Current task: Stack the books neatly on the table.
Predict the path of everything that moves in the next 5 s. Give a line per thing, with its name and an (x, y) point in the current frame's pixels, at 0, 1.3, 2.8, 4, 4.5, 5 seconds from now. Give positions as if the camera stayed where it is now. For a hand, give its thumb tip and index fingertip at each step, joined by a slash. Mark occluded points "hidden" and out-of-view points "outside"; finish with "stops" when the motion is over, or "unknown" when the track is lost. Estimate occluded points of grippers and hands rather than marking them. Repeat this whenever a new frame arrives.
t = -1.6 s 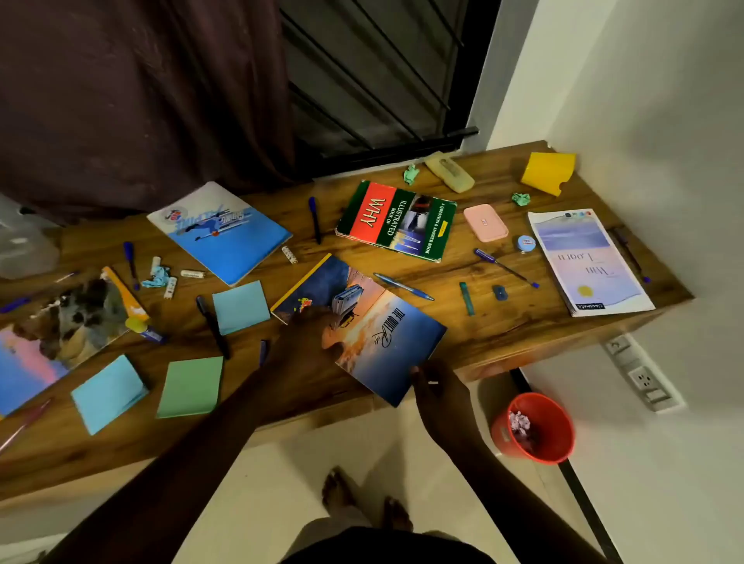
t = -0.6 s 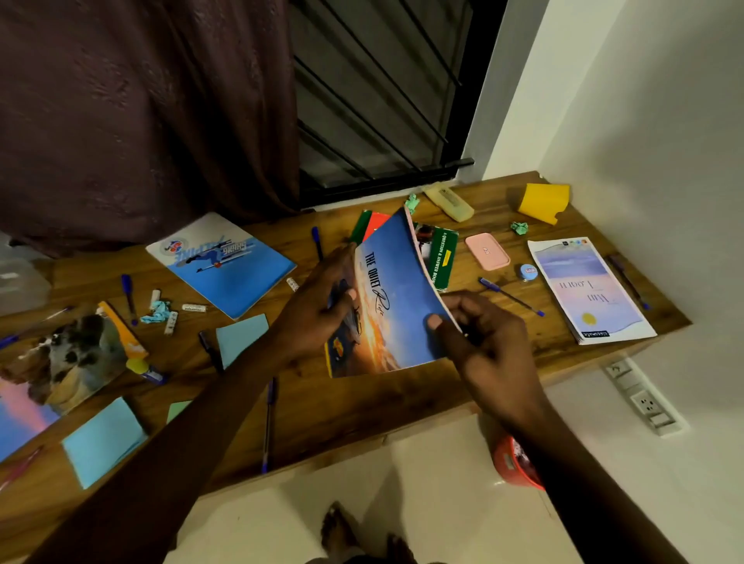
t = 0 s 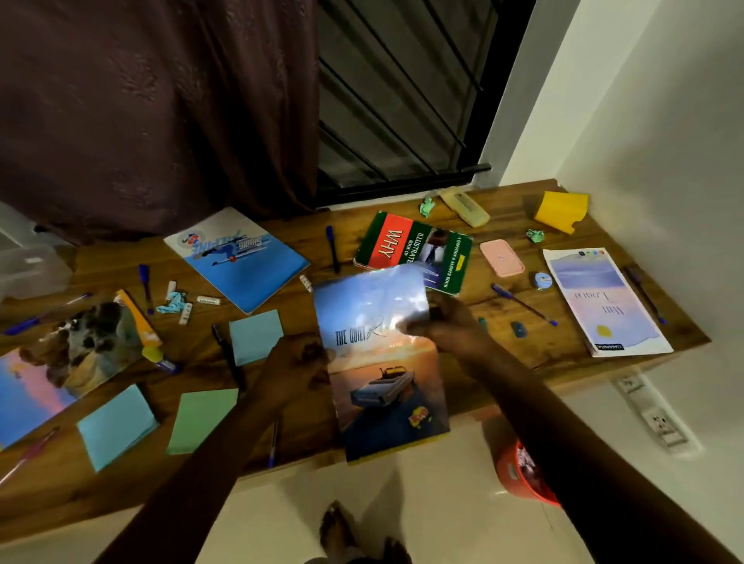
blue notebook with car cover: (379, 361) (320, 367) (320, 367) hidden hidden hidden
white and lavender Win Learn notebook: (604, 300) (604, 300) (650, 268) (371, 357) (354, 369) (357, 371)
left hand: (336, 351)/(326, 361) (436, 330)/(432, 318) (637, 294)/(632, 252) (342, 352)/(334, 347) (328, 359)/(322, 350) (326, 365)/(308, 350)
right hand: (399, 332)/(407, 315) (460, 321)/(462, 315) (708, 274)/(693, 262) (416, 320)/(413, 317) (383, 333)/(384, 322) (376, 336)/(377, 326)

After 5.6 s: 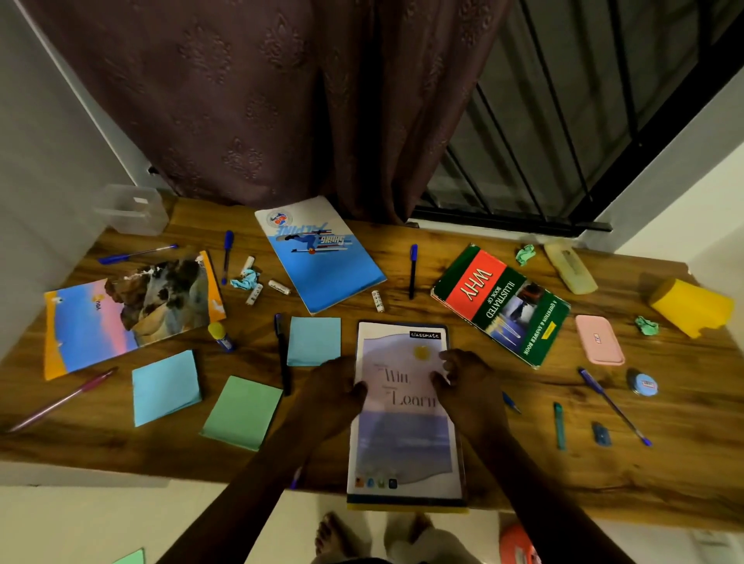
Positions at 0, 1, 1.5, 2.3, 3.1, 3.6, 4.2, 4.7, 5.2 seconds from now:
blue and white skiing notebook: (320, 252) (322, 250) (337, 231) (440, 329) (392, 402) (389, 411) (401, 415) stops
left hand: (363, 378)/(358, 364) (348, 297)/(330, 291) (329, 267)/(320, 255) (402, 277)/(403, 291) (358, 388)/(348, 382) (354, 387)/(349, 393) (309, 381)/(307, 380) (100, 362)/(107, 365) (57, 338)/(26, 344)
right hand: (433, 370)/(441, 356) (367, 267)/(373, 259) (381, 220)/(386, 212) (507, 235)/(489, 244) (455, 394)/(453, 361) (443, 400)/(443, 370) (405, 347)/(402, 333) (234, 306)/(241, 294) (204, 294)/(220, 303)

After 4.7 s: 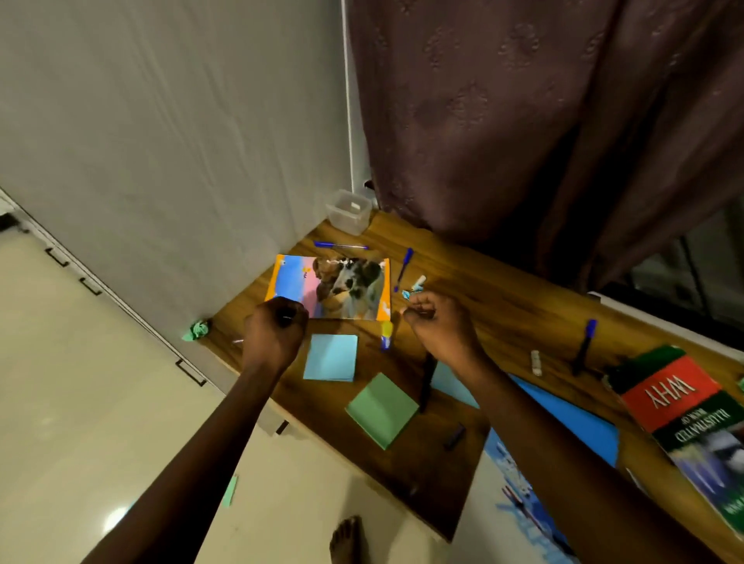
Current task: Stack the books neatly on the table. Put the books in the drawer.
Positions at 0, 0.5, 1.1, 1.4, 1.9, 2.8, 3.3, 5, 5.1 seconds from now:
orange-edged notebook with rocky landscape cover: (331, 287) (319, 282) (311, 253) (335, 240) (454, 369) (520, 486) (519, 489) (510, 470) (510, 470)
left hand: (302, 313)/(305, 317) (276, 286)/(256, 283) (257, 268)/(255, 246) (269, 258)/(266, 226) (372, 317)/(395, 293) (481, 452)/(488, 426) (486, 452)/(491, 416) outside outside
right hand: (402, 309)/(408, 302) (373, 291)/(381, 303) (373, 294)/(376, 291) (396, 288)/(403, 280) (564, 391)/(541, 379) (562, 547)/(569, 511) (555, 540)/(564, 528) outside outside

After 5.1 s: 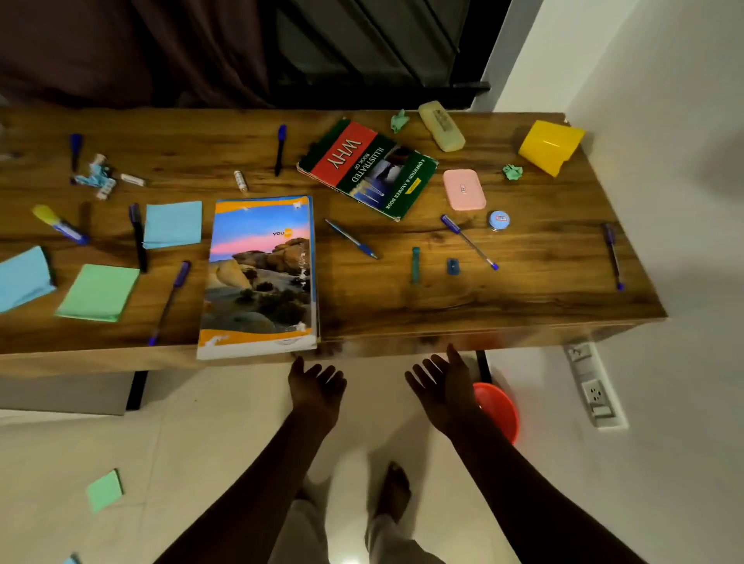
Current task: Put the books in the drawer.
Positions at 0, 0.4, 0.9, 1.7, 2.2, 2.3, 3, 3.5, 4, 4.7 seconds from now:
orange-edged notebook with rocky landscape cover: (260, 274) (260, 274) (260, 274) (260, 274) (260, 274) (260, 274) (260, 274) (260, 274) (276, 275) (273, 267)
wooden desk drawer: (471, 340) (471, 339) (471, 339) (488, 361) (492, 390) (491, 391) (497, 413) (504, 409) stops

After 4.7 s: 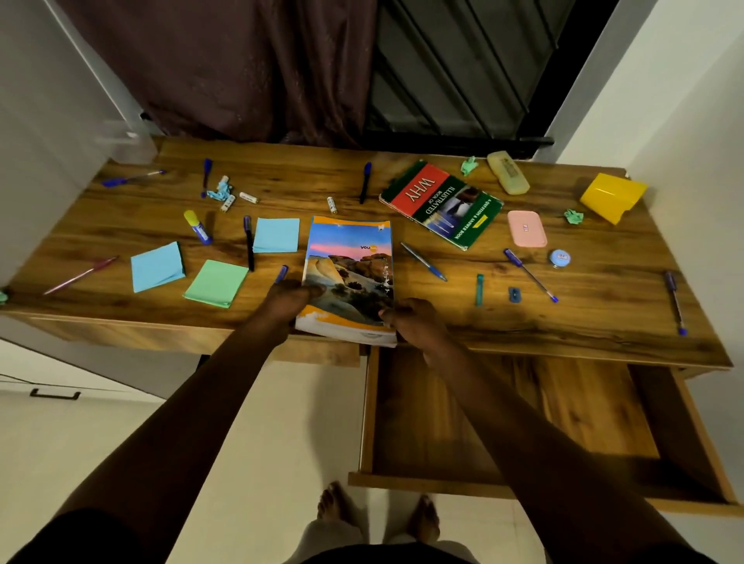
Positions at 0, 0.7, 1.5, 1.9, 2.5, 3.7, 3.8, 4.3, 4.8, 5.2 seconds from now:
orange-edged notebook with rocky landscape cover: (348, 277) (378, 347) (467, 459) (460, 412) (451, 394) (458, 393) stops
green and red Illustrated Book of Why: (442, 205) (442, 205) (442, 205) (442, 205) (442, 205) (442, 205) (442, 205) (450, 201) (447, 193) (471, 189)
left hand: (323, 289)/(320, 289) (340, 376)/(345, 353) (416, 443)/(421, 450) (421, 412)/(428, 404) (423, 375)/(410, 374) (453, 273)/(445, 262) (445, 251)/(433, 237) (420, 193)/(406, 186) (420, 200)/(410, 191) (442, 183)/(428, 160)
right hand: (379, 309)/(387, 311) (427, 370)/(425, 353) (523, 463)/(507, 439) (494, 403)/(489, 391) (491, 391)/(493, 373) (513, 286)/(509, 280) (512, 268)/(509, 263) (473, 230)/(475, 237) (461, 210)/(467, 209) (523, 199)/(521, 195)

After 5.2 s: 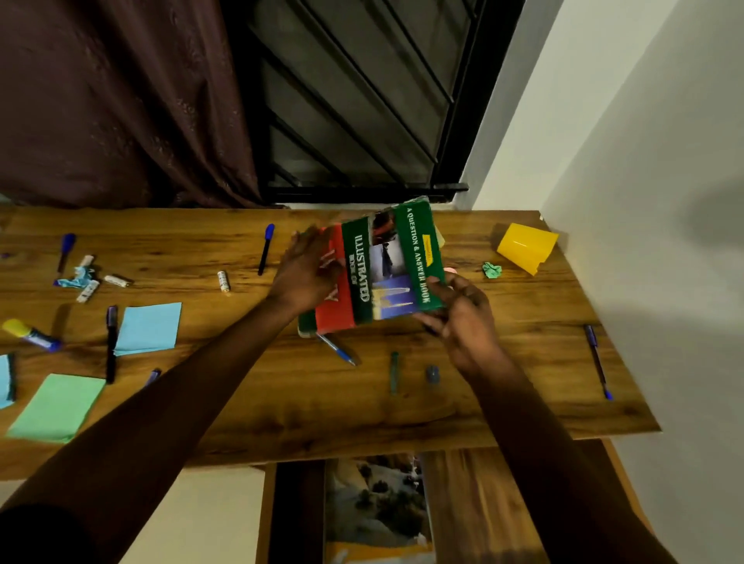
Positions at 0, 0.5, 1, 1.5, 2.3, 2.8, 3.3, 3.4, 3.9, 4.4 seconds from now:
green and red Illustrated Book of Why: (374, 266) (466, 431) outside (539, 562) (518, 509) (514, 505) (514, 501) (517, 508) (543, 531) (543, 531)
wooden desk drawer: (459, 512) (459, 512) (459, 512) (459, 512) (459, 512) (459, 512) (459, 512) (459, 512) (465, 547) (455, 535)
left hand: (340, 263)/(325, 233) (410, 407)/(409, 391) outside (472, 549)/(474, 540) (479, 499)/(473, 493) (488, 505)/(487, 502) (470, 511)/(460, 494) (481, 513)/(471, 500) outside outside
right hand: (428, 283)/(426, 277) (551, 365)/(531, 361) outside/(586, 534) outside/(577, 545) (556, 505)/(555, 489) (540, 501)/(544, 489) (554, 518)/(551, 490) (553, 524)/(551, 490) outside outside

